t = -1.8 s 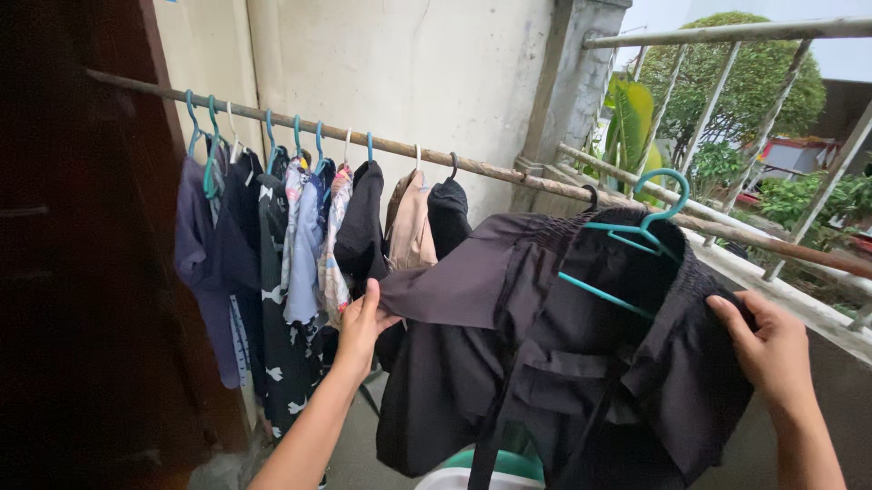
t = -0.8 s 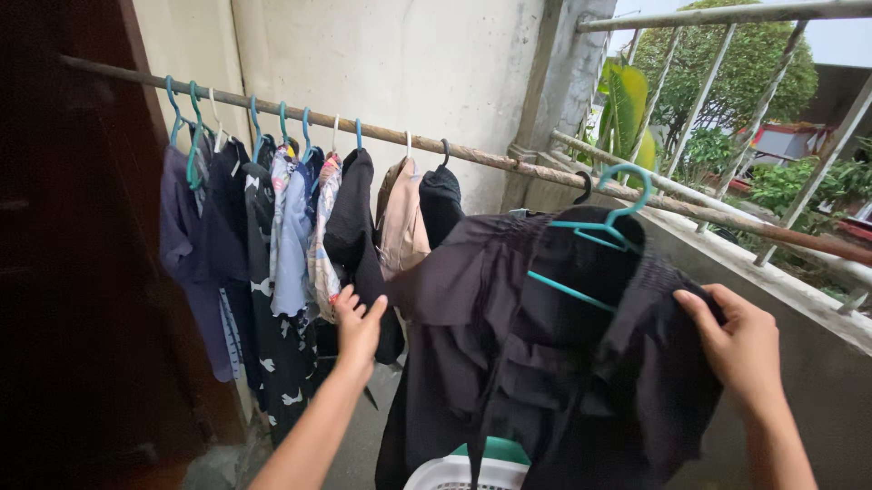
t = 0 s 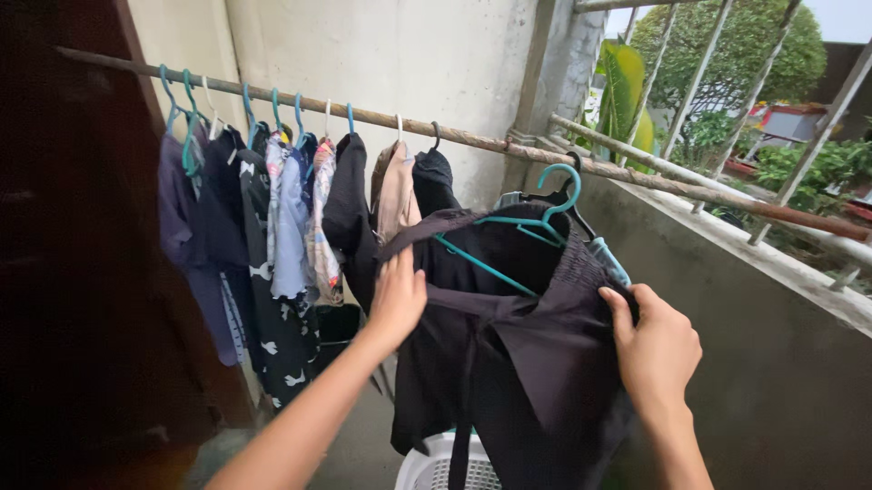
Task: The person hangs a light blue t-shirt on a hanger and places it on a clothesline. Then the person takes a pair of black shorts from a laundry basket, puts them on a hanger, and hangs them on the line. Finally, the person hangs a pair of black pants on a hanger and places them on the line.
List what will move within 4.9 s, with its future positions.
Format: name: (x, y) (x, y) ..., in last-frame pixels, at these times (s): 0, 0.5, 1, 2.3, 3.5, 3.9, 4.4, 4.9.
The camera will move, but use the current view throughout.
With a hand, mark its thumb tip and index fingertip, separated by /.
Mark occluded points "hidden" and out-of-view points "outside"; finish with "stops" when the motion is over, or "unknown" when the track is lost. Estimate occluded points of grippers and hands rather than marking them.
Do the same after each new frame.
black garment with ties: (507, 340) (510, 352) (557, 359) (511, 363) (506, 366) (514, 364) (512, 361) (520, 354)
teal plastic hanger: (531, 229) (531, 228) (594, 231) (510, 250) (509, 257) (530, 254) (525, 252) (538, 246)
left hand: (421, 273)/(406, 242) (413, 266)/(416, 230) (465, 231)/(475, 226) (438, 308)/(436, 307) (424, 320)/(425, 320) (437, 284)/(439, 267) (430, 326)/(408, 316) (450, 286)/(457, 275)
right hand: (606, 290)/(629, 297) (613, 298)/(636, 302) (690, 313)/(719, 323) (592, 304)/(612, 309) (584, 307)/(603, 309) (606, 313)/(625, 314) (602, 308)/(621, 309) (614, 309)/(632, 308)

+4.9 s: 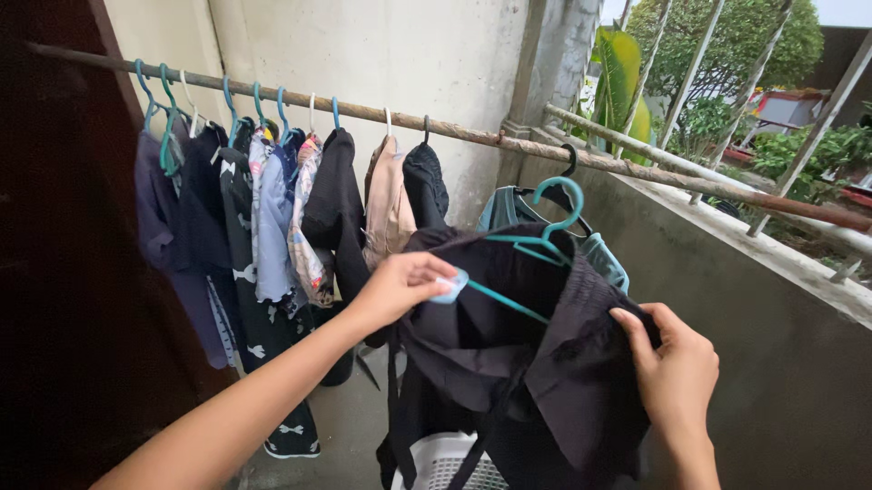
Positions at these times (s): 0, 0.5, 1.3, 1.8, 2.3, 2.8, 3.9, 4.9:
black garment with ties: (518, 361) (530, 367) (532, 346) (539, 348) (561, 223) (578, 219) (520, 297) (488, 301)
teal plastic hanger: (537, 245) (553, 246) (568, 230) (574, 221) (671, 18) (648, 23) (528, 153) (495, 151)
left hand: (444, 289)/(452, 276) (446, 247)/(453, 233) (460, 242)/(450, 210) (471, 246)/(476, 221) (423, 301)/(420, 287) (423, 308)/(436, 308) (435, 173)/(435, 150) (432, 167)/(424, 157)
right hand: (618, 313)/(638, 311) (632, 316)/(655, 317) (660, 293)/(668, 297) (665, 285)/(673, 282) (765, 128)/(776, 155) (719, 121)/(735, 141) (625, 201)/(626, 209) (593, 193)/(598, 190)

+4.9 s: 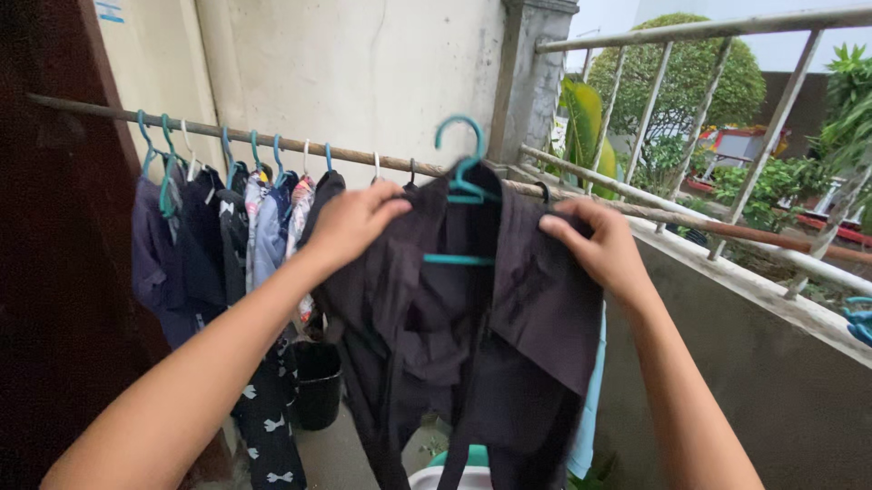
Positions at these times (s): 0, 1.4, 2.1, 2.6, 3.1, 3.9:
black garment with ties: (463, 327) (418, 316) (516, 354) (554, 343) (526, 317) (464, 313)
teal plastic hanger: (461, 191) (424, 192) (518, 240) (572, 209) (535, 190) (461, 195)
left hand: (405, 207)/(398, 198) (367, 202)/(360, 189) (420, 239)/(420, 234) (430, 239)/(424, 216) (441, 257)/(432, 252) (422, 274)/(411, 240)
right hand: (547, 224)/(553, 221) (548, 265)/(587, 230) (599, 296)/(617, 285) (665, 273)/(692, 263) (586, 230)/(611, 234) (479, 235)/(495, 242)

